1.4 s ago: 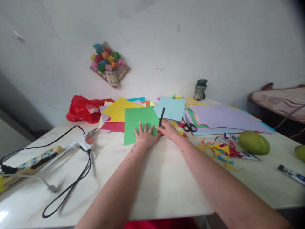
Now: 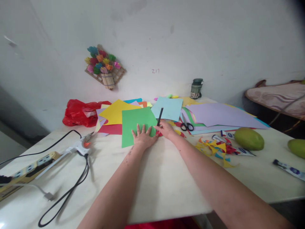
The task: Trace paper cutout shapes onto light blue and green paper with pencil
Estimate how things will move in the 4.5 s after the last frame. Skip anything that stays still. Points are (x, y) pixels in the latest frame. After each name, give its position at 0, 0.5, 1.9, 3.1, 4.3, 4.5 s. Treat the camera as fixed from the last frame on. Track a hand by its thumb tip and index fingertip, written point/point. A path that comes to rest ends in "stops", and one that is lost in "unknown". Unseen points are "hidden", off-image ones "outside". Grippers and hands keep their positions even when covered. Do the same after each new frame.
black pencil: (160, 118) (161, 117) (163, 117) (166, 117) stops
right hand: (155, 126)/(157, 128) (155, 126)/(157, 127) (157, 125)/(158, 126) (159, 125)/(161, 127) stops

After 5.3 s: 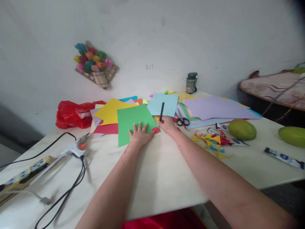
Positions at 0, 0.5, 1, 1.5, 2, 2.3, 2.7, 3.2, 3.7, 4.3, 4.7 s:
right hand: (158, 121)/(158, 122) (158, 121)/(158, 123) (158, 122)/(158, 123) (156, 124)/(159, 127) (156, 125)/(159, 127) (156, 125)/(159, 127) (156, 124)/(159, 126) (157, 122)/(158, 123) (155, 124)/(156, 125) (156, 129)/(156, 130) (156, 130)/(155, 130)

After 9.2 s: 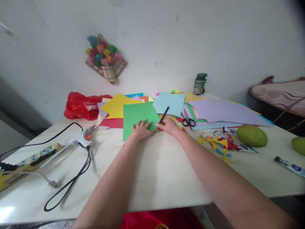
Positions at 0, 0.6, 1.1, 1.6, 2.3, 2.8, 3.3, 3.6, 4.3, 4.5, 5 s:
black pencil: (164, 115) (164, 115) (164, 115) (164, 114) (165, 114) (165, 114) (174, 111) (168, 114) (169, 116) (165, 118) (165, 117)
red paper circle cutout: (160, 128) (160, 128) (160, 128) (160, 128) (160, 128) (160, 128) (160, 128) (160, 128) (161, 128) (159, 128) (154, 129)
right hand: (156, 125)/(158, 126) (156, 125)/(159, 126) (157, 126)/(159, 126) (157, 126)/(159, 127) (159, 126)/(160, 127) (160, 126)/(161, 128) (163, 118)/(162, 120) (162, 120)/(164, 120) (161, 117)/(160, 118) (159, 118)/(157, 118) (160, 119)/(158, 121)

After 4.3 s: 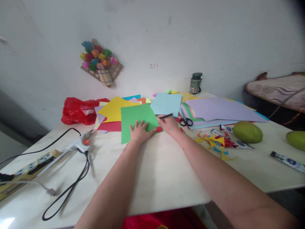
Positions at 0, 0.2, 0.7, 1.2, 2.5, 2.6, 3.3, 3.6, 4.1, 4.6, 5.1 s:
black pencil: (166, 116) (162, 119) (163, 118) (162, 119) (161, 117) (161, 117) (160, 120) (163, 119) (160, 120) (166, 114) (156, 113)
red paper circle cutout: (159, 129) (157, 129) (152, 130) hidden (148, 131) stops
right hand: (158, 118)/(158, 119) (156, 119)/(155, 119) (157, 120)/(155, 122) (157, 121)/(156, 123) (151, 121)/(150, 122) (151, 122)/(149, 122) (151, 123)/(150, 124) (152, 121)/(151, 122) (151, 122)/(150, 124) (152, 119)/(153, 120) (146, 121)/(147, 125)

